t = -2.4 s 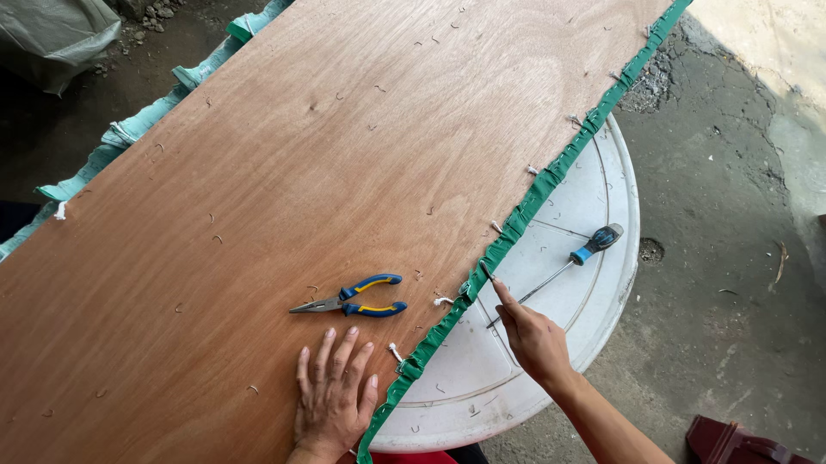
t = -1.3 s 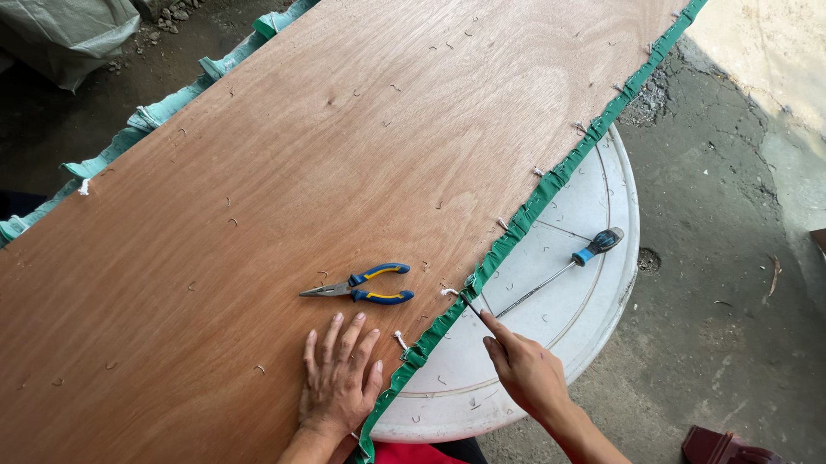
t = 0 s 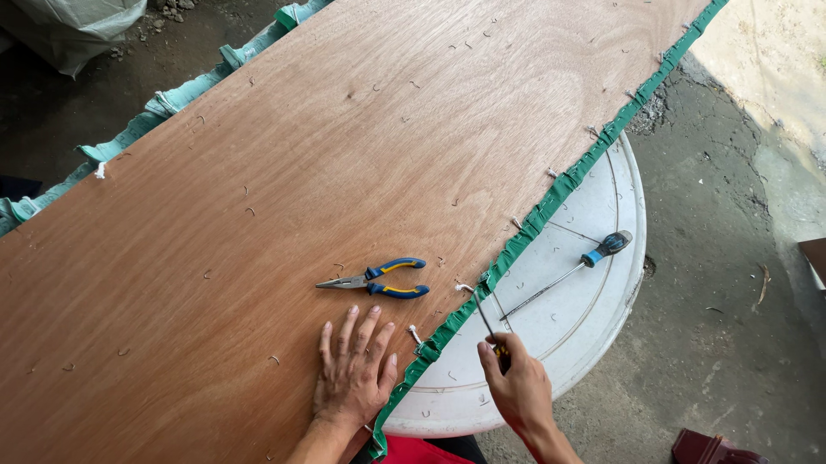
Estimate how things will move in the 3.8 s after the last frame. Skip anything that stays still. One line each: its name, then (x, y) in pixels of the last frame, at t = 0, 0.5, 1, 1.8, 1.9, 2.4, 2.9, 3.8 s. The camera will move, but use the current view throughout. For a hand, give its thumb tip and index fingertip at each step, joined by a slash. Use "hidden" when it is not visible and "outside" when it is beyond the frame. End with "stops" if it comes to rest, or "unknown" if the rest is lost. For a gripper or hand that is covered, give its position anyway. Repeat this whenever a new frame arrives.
bent screwdriver with amber and black handle: (493, 336) (478, 265) (515, 295) (467, 379) (467, 383) (450, 377) (444, 369) (441, 380)
right hand: (483, 347)/(492, 347) (474, 280)/(486, 285) (496, 303)/(498, 310) (466, 394)/(466, 361) (465, 399)/(466, 366) (462, 412)/(454, 374) (458, 404)/(451, 371) (442, 408)/(440, 384)

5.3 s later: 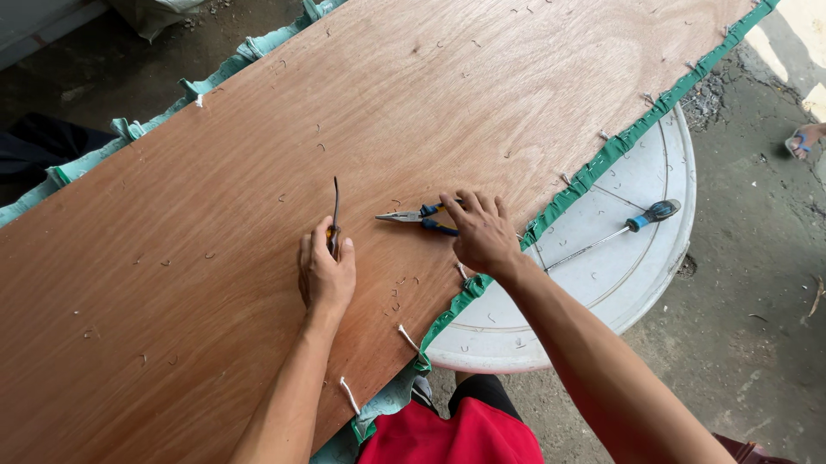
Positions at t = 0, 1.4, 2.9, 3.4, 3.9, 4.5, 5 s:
bent screwdriver with amber and black handle: (334, 227) (360, 223) stops
blue and yellow needle-nose pliers: (427, 217) (489, 344) (488, 365) (470, 382) (462, 373) (514, 399) (497, 346)
left hand: (349, 239)/(327, 216) (446, 347)/(435, 329) (446, 346)/(433, 341) (440, 347)/(432, 340) (440, 348)/(432, 340) (474, 435)/(466, 399) (478, 339)/(465, 320)
right hand: (462, 235)/(445, 191) (501, 369)/(499, 342) (499, 377)/(469, 368) (484, 414)/(458, 385) (471, 395)/(470, 357) (517, 432)/(515, 390) (508, 371)/(489, 345)

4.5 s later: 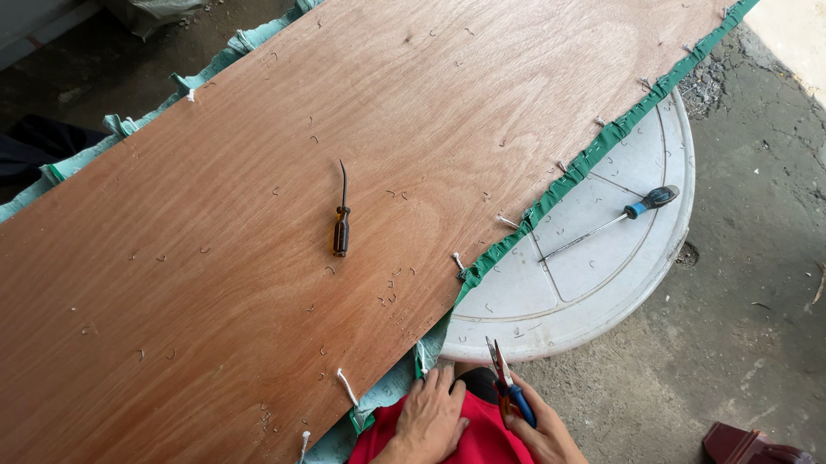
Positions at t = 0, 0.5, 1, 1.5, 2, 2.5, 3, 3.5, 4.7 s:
blue and yellow needle-nose pliers: (506, 385) (486, 333) (485, 324) (487, 334) (492, 332) (498, 331) (510, 314) (504, 306) (509, 309)
left hand: (464, 422)/(455, 387) (464, 327)/(451, 308) (450, 314)/(445, 302) (447, 308)/(445, 304) (459, 285)/(450, 290) (454, 290)/(447, 294) (457, 291)/(450, 298) (458, 291)/(449, 299) (476, 308)/(455, 304)
right hand: (509, 418)/(506, 377) (495, 358)/(477, 333) (485, 351)/(483, 317) (496, 359)/(474, 332) (503, 357)/(484, 336) (512, 356)/(486, 330) (526, 330)/(507, 325) (512, 323)/(503, 302) (525, 342)/(510, 302)

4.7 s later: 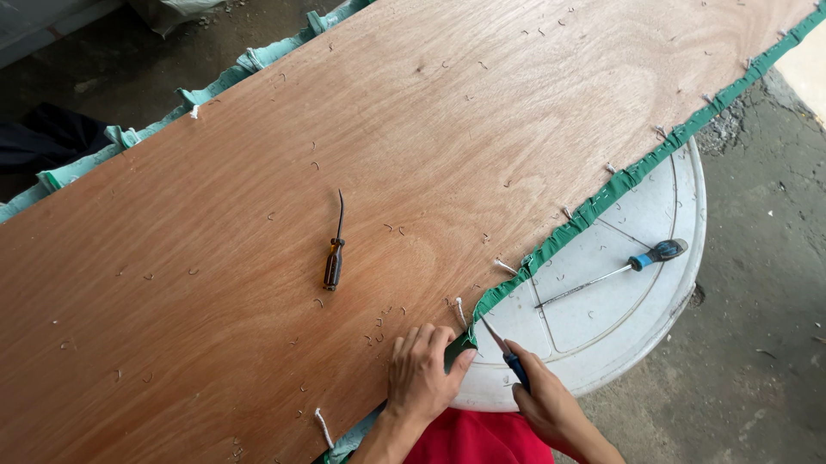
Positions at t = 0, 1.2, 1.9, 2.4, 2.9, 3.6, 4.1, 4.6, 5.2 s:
blue and yellow needle-nose pliers: (507, 353) (506, 338) (525, 331) (522, 335) (517, 321) (533, 325) (538, 330) (524, 319) (540, 320)
green upholstery cover: (529, 266) (527, 277) (520, 273) (522, 277) (526, 282) (516, 275) stops
left hand: (472, 352)/(451, 345) (472, 333)/(461, 334) (468, 318)/(461, 313) (464, 346)/(465, 348) (469, 356)/(457, 355) (472, 343)/(472, 337) (480, 356)/(467, 330) (484, 355)/(468, 331) (488, 354)/(473, 337)
right hand: (520, 391)/(509, 345) (515, 352)/(487, 338) (543, 361)/(517, 334) (543, 355)/(512, 336) (527, 344)/(514, 320) (551, 345)/(523, 325) (559, 350)/(519, 331) (532, 336)/(522, 306) (551, 332)/(523, 315)

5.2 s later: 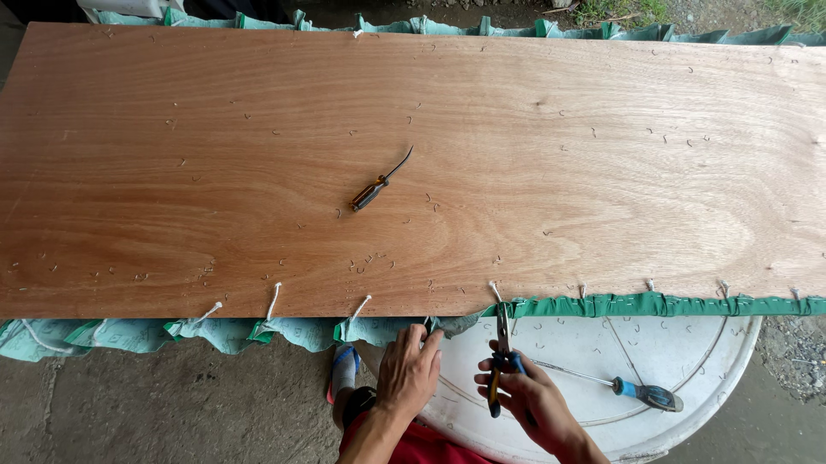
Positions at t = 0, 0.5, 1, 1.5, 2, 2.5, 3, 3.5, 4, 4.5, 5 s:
blue and yellow needle-nose pliers: (505, 357) (511, 354) (512, 355) (510, 347) (520, 389) (530, 365) (530, 361) (523, 399) (519, 358) (513, 400) (506, 386)
left hand: (441, 354)/(438, 330) (459, 341)/(450, 316) (470, 310)/(465, 309) (472, 317)/(466, 313) (458, 340)/(461, 338) (469, 342)/(467, 335) (467, 329)/(466, 329) (464, 322)/(461, 322) (470, 325)/(461, 318) (460, 338)/(457, 320) (454, 329)/(468, 322)
right hand: (505, 371)/(493, 345) (505, 373)/(507, 347) (511, 376)/(498, 350) (509, 361)/(512, 334) (521, 415)/(506, 376) (537, 386)/(515, 353) (537, 377)/(511, 347) (520, 427)/(512, 381) (521, 378)/(505, 354) (509, 431)/(500, 389) (510, 405)/(498, 378)

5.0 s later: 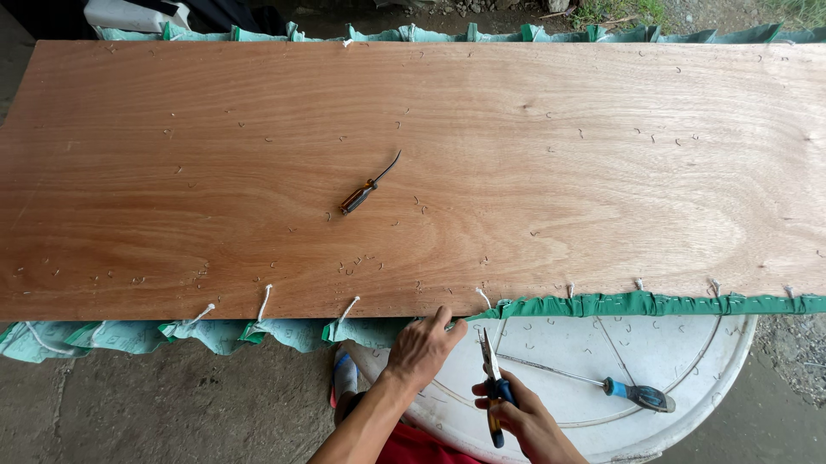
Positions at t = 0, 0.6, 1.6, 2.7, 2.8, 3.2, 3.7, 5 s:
blue and yellow needle-nose pliers: (496, 384) (512, 363) (512, 354) (520, 347) (529, 348) (526, 351) (537, 348) (544, 405)
green upholstery cover: (501, 308) (498, 310) (498, 310) (505, 309) (506, 307) (509, 307) (507, 309) (513, 328)
left hand: (443, 328)/(456, 321) (426, 411)/(432, 413) (354, 427)/(347, 424) (507, 313)/(499, 302) (509, 314)/(498, 303) (507, 309)/(498, 300) (507, 320)/(502, 301) (510, 341)/(499, 340)
right hand: (499, 403)/(488, 376) (516, 388)/(501, 356) (505, 378)/(507, 354) (508, 360)/(503, 342) (527, 355)/(506, 336) (527, 368)/(511, 333) (532, 357)/(542, 337) (553, 433)/(544, 383)

